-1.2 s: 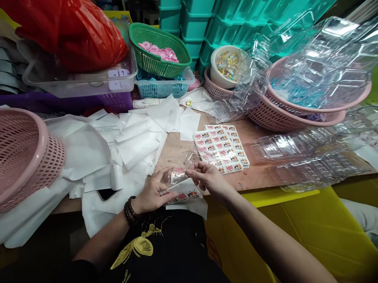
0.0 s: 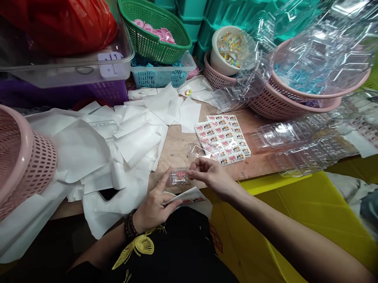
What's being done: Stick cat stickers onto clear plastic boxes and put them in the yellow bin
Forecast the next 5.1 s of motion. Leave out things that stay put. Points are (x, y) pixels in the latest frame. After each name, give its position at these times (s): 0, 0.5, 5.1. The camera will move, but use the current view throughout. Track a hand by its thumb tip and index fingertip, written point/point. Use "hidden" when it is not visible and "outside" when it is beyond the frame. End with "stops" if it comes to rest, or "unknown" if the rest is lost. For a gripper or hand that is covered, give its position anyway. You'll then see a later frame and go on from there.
partly used cat sticker sheet: (192, 201) (192, 202) (276, 191)
left hand: (179, 201)/(181, 206) (178, 202)/(181, 206) (307, 174)/(283, 173)
right hand: (184, 172)/(192, 171) (180, 172)/(190, 171) (366, 150)/(356, 152)

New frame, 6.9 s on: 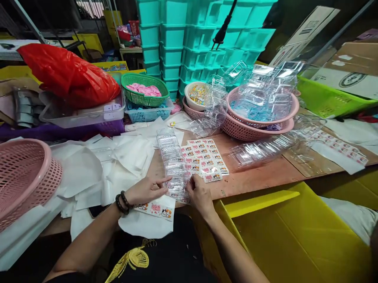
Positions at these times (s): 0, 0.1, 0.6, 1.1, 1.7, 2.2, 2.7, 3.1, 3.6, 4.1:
partly used cat sticker sheet: (150, 216) (151, 215) (152, 215) (161, 203) (170, 220) (176, 229) (182, 218) (180, 216) stops
cat sticker: hidden hidden hidden hidden hidden (170, 224) (185, 176) (175, 181) stops
left hand: (169, 190)/(173, 179) (168, 189)/(173, 177) (166, 188)/(168, 173) (161, 202)/(159, 176) (168, 205)/(170, 201) (172, 219)/(171, 218) (168, 214)/(172, 215) (166, 213)/(171, 214) stops
right hand: (190, 181)/(189, 185) (190, 182)/(188, 186) (191, 181)/(189, 179) (171, 195)/(177, 199) (173, 202)/(174, 205) (186, 226)/(175, 229) (192, 175)/(197, 180) (176, 180)/(187, 181) stops

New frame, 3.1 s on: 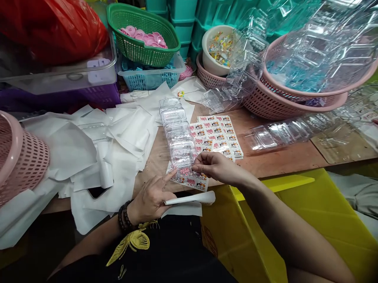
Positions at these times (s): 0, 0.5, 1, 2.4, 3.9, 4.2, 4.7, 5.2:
partly used cat sticker sheet: (188, 203) (187, 201) (186, 201) (185, 213) (184, 194) (190, 197) (193, 197) (193, 197)
cat sticker: hidden hidden hidden hidden (187, 152) (192, 155) (187, 159) (184, 159)
left hand: (173, 199)/(177, 200) (172, 199)/(178, 199) (173, 199)/(176, 199) (184, 199)/(181, 194) (180, 185)/(178, 185) (181, 191)/(180, 191) stops
right hand: (187, 168)/(200, 169) (187, 167)/(199, 167) (187, 167)/(199, 167) (198, 197)/(200, 201) (198, 159)/(196, 150) (200, 150)/(203, 154) (188, 154)/(196, 157) (185, 155)/(194, 158)

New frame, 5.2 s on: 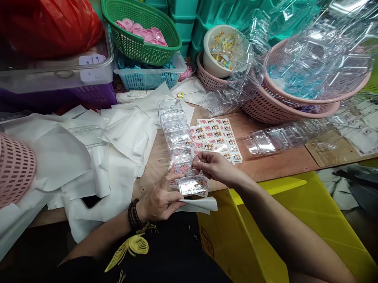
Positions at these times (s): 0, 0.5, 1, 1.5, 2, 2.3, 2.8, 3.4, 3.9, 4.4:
partly used cat sticker sheet: (195, 206) (195, 207) (194, 204) (186, 198) (177, 213) (177, 207) (161, 181) (159, 182) (159, 182) (68, 136)
cat sticker: hidden hidden hidden hidden hidden (214, 192) (180, 135) stops
left hand: (183, 201)/(183, 201) (183, 200)/(184, 201) (183, 199)/(183, 198) (179, 190)/(174, 174) (183, 196)/(183, 189) (175, 192)/(175, 190) (165, 162)/(167, 166) (166, 163)/(168, 166) (167, 162)/(168, 167) (97, 153)/(98, 144)
right hand: (187, 164)/(196, 166) (189, 164)/(195, 166) (189, 165)/(193, 161) (197, 188)/(199, 191) (188, 190)/(186, 191) (225, 196)/(221, 199) (181, 133)/(187, 132) (180, 131)/(185, 131) (183, 131)/(190, 121) (195, 189)/(190, 155)

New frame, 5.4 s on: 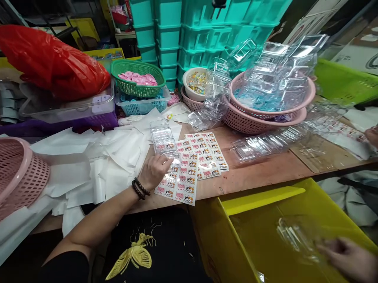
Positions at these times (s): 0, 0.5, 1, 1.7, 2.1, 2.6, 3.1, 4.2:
full cat sticker sheet: (181, 173) (181, 173) (181, 173) (181, 173) (181, 173) (181, 173) (202, 196) (154, 219)
clear plastic box: (169, 163) (168, 163) (167, 159) (168, 171) (159, 165) (157, 173) (156, 171) (158, 168)
left hand: (168, 162)/(174, 159) (166, 168)/(171, 164) (161, 161)/(170, 154) (161, 162)/(162, 158) (160, 167)/(161, 160) (147, 177)/(154, 164) (155, 181)/(158, 159) (162, 190)/(163, 194)

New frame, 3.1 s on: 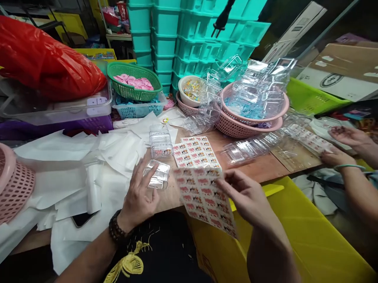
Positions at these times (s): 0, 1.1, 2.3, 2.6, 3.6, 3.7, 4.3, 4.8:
full cat sticker sheet: (206, 198) (161, 222) (163, 204) (164, 202) (163, 201) (163, 201) (162, 202) (160, 194)
left hand: (157, 185)/(161, 163) (166, 194)/(166, 198) (157, 192)/(156, 198) (156, 190)/(156, 196) (157, 189)/(156, 195) (157, 189)/(156, 195) (156, 187)/(155, 194) (154, 196)/(153, 191)
right hand: (214, 178)/(217, 181) (175, 204)/(172, 200) (162, 161)/(171, 164) (161, 159)/(169, 162) (159, 160)/(169, 162) (159, 160)/(169, 162) (163, 164)/(169, 162) (160, 189)/(163, 172)

